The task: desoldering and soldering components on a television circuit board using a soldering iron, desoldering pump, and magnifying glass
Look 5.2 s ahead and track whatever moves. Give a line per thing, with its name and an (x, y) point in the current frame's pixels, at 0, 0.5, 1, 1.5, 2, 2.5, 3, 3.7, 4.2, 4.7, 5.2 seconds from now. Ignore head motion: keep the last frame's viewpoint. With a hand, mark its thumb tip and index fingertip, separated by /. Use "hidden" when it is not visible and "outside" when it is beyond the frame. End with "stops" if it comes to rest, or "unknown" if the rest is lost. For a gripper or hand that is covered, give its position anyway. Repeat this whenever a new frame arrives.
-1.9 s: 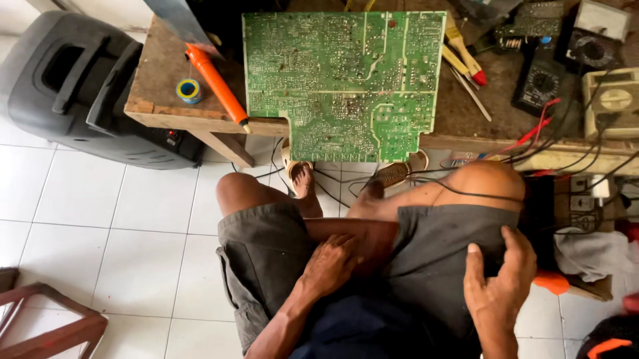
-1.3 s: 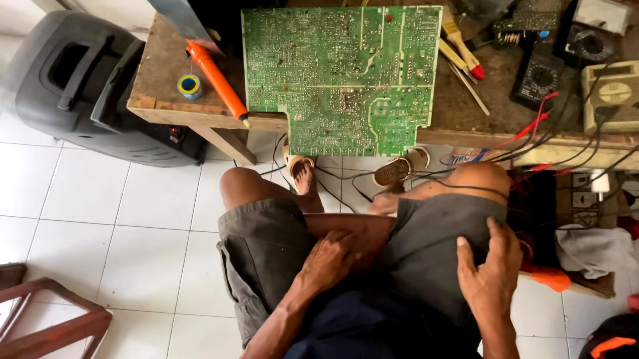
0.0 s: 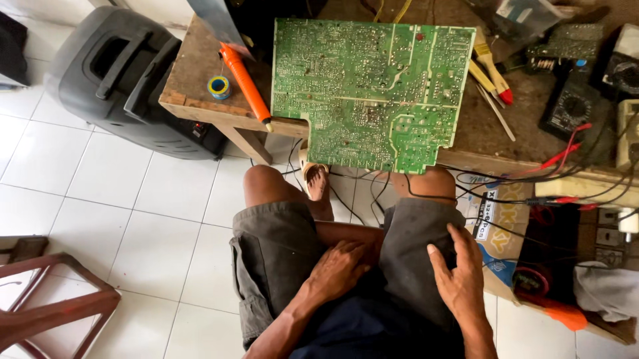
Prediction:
left hand: (367, 268)/(368, 247) (365, 268)/(367, 244) (372, 253)/(375, 233) (315, 230)/(307, 202) (329, 228)/(313, 196) (333, 229)/(318, 196) (330, 225)/(314, 194) stops
right hand: (432, 248)/(448, 225) (424, 243)/(438, 220) (424, 238)/(436, 217) (425, 237)/(438, 217) (422, 238)/(436, 218) (434, 248)/(452, 223) (451, 265)/(475, 239) (585, 323)/(586, 327) unknown

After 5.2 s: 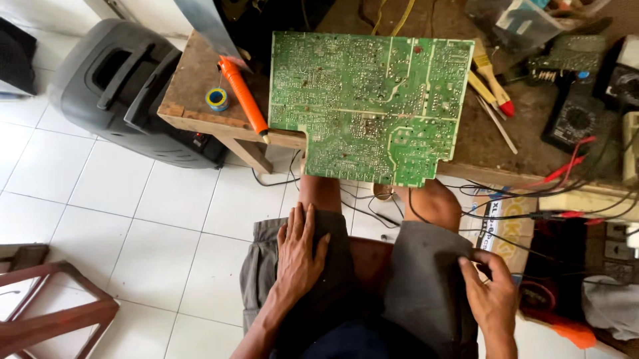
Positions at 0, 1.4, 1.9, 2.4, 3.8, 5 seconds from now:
small dark electronic component: hidden hidden outside outside (376, 211) (291, 167)
left hand: (326, 236)/(311, 205) (318, 150)/(321, 128) outside outside (376, 217)/(374, 213) (282, 169)/(287, 168)
right hand: (464, 261)/(472, 256) (499, 249)/(491, 247) unknown

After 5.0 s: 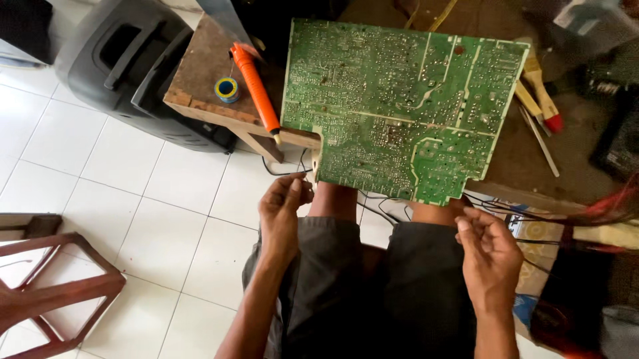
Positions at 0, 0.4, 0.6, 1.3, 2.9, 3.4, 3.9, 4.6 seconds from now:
small dark electronic component: (304, 175) (303, 163) (309, 156) (316, 166) (314, 204) (311, 205) (317, 205) (304, 185)
left hand: (293, 177)/(299, 175) (300, 167)/(302, 163) (304, 161)/(306, 159) (312, 175)/(315, 170) (314, 203)/(317, 202) (310, 206)/(314, 204) (320, 211)/(323, 209) (298, 183)/(302, 180)
right hand: (466, 220)/(469, 208) (462, 214)/(474, 196) (463, 213)/(477, 195) (462, 220)/(473, 200) unknown

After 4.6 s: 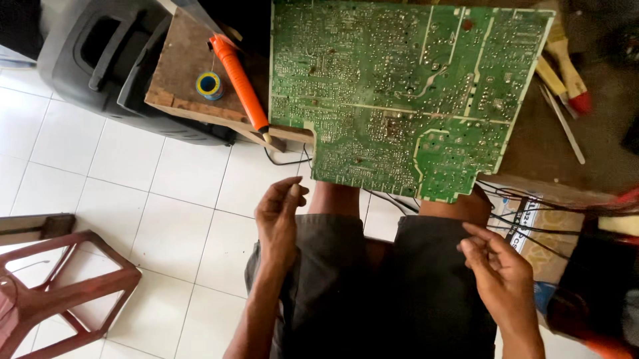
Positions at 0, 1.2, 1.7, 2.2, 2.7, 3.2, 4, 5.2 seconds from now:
green and tan television circuit board: (404, 98) (397, 99) (405, 94) (412, 103) (550, 58) outside outside outside
small dark electronic component: (300, 183) hidden hidden hidden hidden hidden (508, 169) (589, 145)
left hand: (292, 182)/(298, 178) (312, 156)/(316, 142) (313, 155)/(318, 139) (340, 196)/(349, 168) (539, 238)/(588, 199) (628, 221)/outside (505, 179)/(505, 173) (566, 154)/(570, 147)
right hand: (466, 242)/(464, 225) (451, 195)/(466, 171) (457, 197)/(468, 173) (442, 211)/(451, 190) (478, 234)/(508, 183) (603, 236)/(593, 276) outside outside

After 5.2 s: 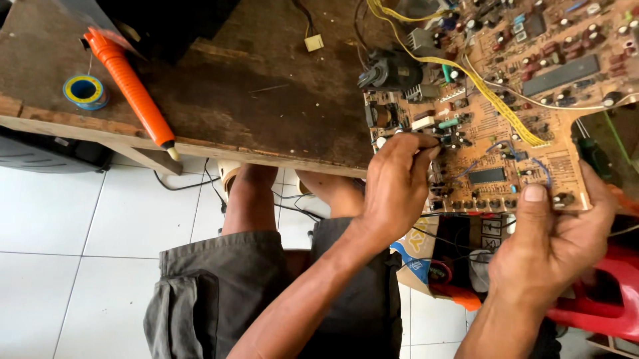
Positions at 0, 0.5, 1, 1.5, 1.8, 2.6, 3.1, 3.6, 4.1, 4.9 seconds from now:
left hand: (430, 150)/(432, 146) (435, 149)/(432, 144) (423, 160)/(434, 149) (428, 151)/(433, 152) (427, 153)/(434, 151) (425, 153)/(436, 151) (421, 157)/(435, 144) (422, 159)/(439, 140) (434, 148)/(437, 141) (437, 163)/(448, 147)
right hand: (536, 186)/(574, 168) (537, 190)/(577, 171) (535, 183)/(573, 163) (532, 181)/(573, 161) (532, 180)/(571, 162) (532, 185)/(565, 159) stops

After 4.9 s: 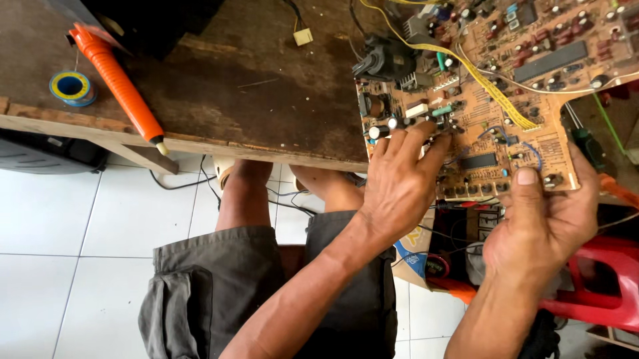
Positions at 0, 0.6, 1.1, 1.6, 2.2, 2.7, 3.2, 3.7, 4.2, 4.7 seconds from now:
green and tan television circuit board: (495, 75) (495, 75) (495, 76) (495, 75) (495, 75) (494, 74) (494, 74) (493, 74) (495, 75) (363, 75)
small dark electronic component: (441, 131) (438, 128) (438, 128) (438, 128) (429, 129) (429, 129) (430, 128) (428, 138) (428, 138) hidden
left hand: (430, 155)/(441, 138) (426, 160)/(451, 128) (419, 165)/(453, 119) (419, 159)/(435, 127) (415, 160)/(431, 133) (413, 162)/(431, 136) (408, 161)/(421, 131) (421, 151)/(418, 109) (495, 214)/(468, 141) (370, 182)/(347, 138)
right hand: (525, 169)/(561, 145) (524, 172)/(559, 146) (525, 171)/(562, 146) (525, 172)/(561, 147) (526, 170)/(559, 146) (526, 169)/(560, 146) (521, 167)/(555, 145) (515, 170)/(540, 146) (474, 198)/(492, 162) (392, 223)/(397, 191)

